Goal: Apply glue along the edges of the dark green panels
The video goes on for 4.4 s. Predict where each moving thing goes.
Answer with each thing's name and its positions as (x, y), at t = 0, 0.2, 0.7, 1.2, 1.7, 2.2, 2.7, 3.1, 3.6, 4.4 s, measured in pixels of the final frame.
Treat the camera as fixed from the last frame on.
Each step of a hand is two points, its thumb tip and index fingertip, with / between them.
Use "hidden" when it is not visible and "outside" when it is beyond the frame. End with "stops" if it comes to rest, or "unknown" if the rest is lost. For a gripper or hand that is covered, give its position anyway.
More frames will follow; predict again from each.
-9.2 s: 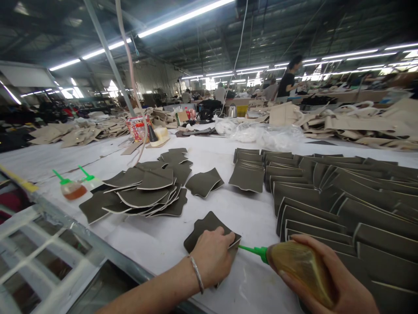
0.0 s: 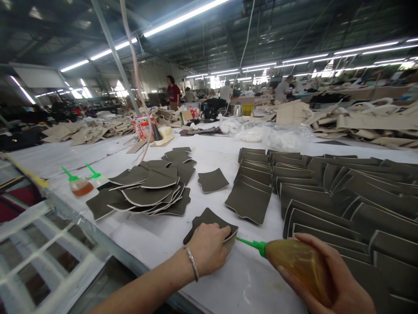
amber glue bottle with green nozzle: hidden (285, 255) (283, 252) (286, 255) (287, 252) (280, 267) (276, 279) (280, 271) (279, 267) (282, 245)
left hand: (221, 246)/(226, 241) (222, 245)/(226, 242) (224, 247)/(230, 233) (223, 247)/(231, 234) (222, 250)/(231, 235) (221, 251)/(228, 237) (221, 250)/(228, 237) (222, 251)/(227, 238) (221, 250)/(227, 236) (220, 248)/(230, 234)

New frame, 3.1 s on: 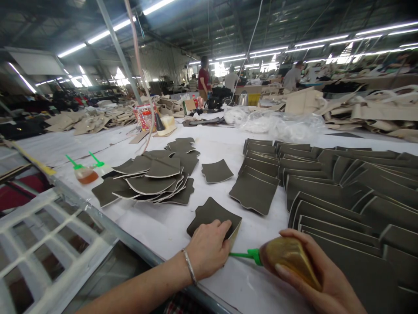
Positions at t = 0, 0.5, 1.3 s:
amber glue bottle with green nozzle: (287, 261) (286, 257) (290, 236)
right hand: (281, 262)/(283, 237) (279, 260)/(282, 234) (283, 239)/(289, 220)

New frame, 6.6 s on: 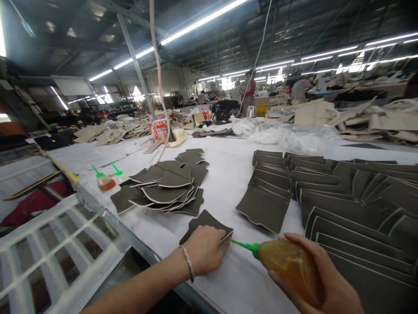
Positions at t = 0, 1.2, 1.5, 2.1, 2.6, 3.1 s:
amber glue bottle with green nozzle: (288, 267) (278, 256) (275, 261) (271, 280) (271, 280) (269, 273)
left hand: (218, 247)/(220, 247) (216, 252)/(223, 248) (217, 253)/(225, 247) (216, 252)/(226, 240) (217, 253)/(226, 239) (215, 252)/(226, 237)
right hand: (279, 267)/(287, 239) (270, 254)/(274, 232) (268, 255)/(272, 235) (266, 274)/(269, 249) (265, 278)/(269, 251) (264, 268)/(267, 244)

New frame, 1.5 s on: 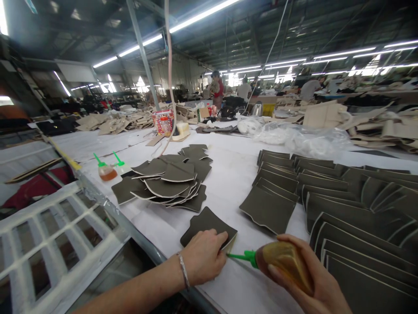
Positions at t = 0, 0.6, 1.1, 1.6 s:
amber glue bottle with green nozzle: (282, 265) (277, 284) (277, 284) (276, 277)
left hand: (219, 251)/(228, 246) (219, 251)/(229, 239) (220, 251)/(229, 237) (218, 250)/(229, 235)
right hand: (275, 259)/(280, 238) (272, 277)/(276, 252) (271, 281)/(275, 254) (271, 272)/(274, 247)

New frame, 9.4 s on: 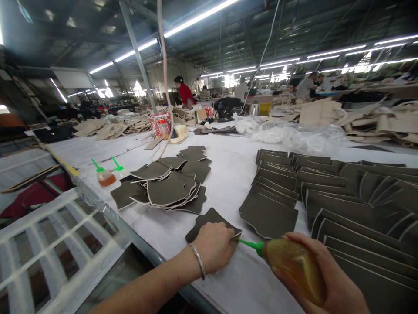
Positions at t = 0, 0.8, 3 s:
amber glue bottle with green nozzle: hidden (291, 259) (288, 274)
left hand: (226, 245)/(229, 246) (226, 246)/(233, 245) (226, 246)/(236, 239)

